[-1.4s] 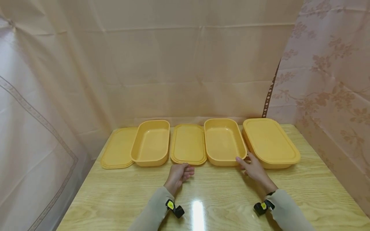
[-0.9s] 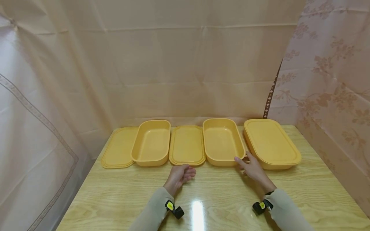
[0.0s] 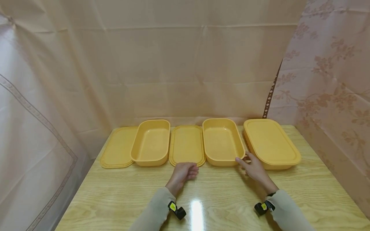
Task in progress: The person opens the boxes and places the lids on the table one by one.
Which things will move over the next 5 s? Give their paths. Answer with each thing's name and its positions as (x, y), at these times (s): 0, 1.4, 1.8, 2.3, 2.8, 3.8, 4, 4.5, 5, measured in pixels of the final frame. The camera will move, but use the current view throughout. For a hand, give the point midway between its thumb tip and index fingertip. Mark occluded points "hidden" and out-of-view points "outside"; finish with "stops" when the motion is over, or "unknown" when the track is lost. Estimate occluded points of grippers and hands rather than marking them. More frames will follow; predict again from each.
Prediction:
left hand: (197, 165) (205, 153) (212, 150) (227, 153) (241, 160) (251, 167) (252, 168) (253, 166) (255, 162)
right hand: (239, 155) (244, 152) (250, 150) (258, 152) (261, 152) (262, 160) stops

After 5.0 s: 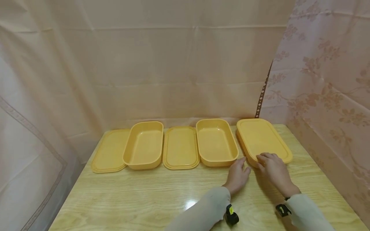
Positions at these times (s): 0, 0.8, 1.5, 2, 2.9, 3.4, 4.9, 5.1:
right hand: (258, 160) (253, 162) (253, 164) (252, 164) (252, 164) (252, 163) (256, 161) (256, 161)

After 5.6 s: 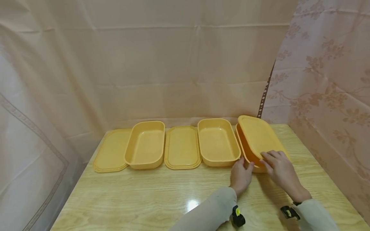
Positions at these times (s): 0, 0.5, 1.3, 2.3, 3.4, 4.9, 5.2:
yellow plastic lid: (263, 138) (264, 133) (266, 131) (268, 129) (284, 130) hidden (295, 143)
right hand: (262, 158) (268, 153) (275, 151) (281, 148) (302, 143) unknown

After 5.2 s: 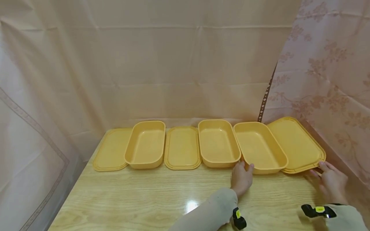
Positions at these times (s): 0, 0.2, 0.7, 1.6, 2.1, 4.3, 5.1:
right hand: (320, 159) (318, 160) (321, 165) (315, 174) (315, 171) unknown

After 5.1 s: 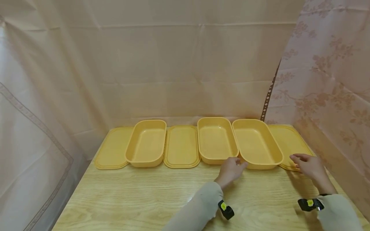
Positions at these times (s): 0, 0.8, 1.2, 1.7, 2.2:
left hand: (246, 163) (241, 157) (237, 153) (229, 148) (225, 145)
right hand: (293, 155) (285, 148) (280, 147) (273, 144) (266, 144)

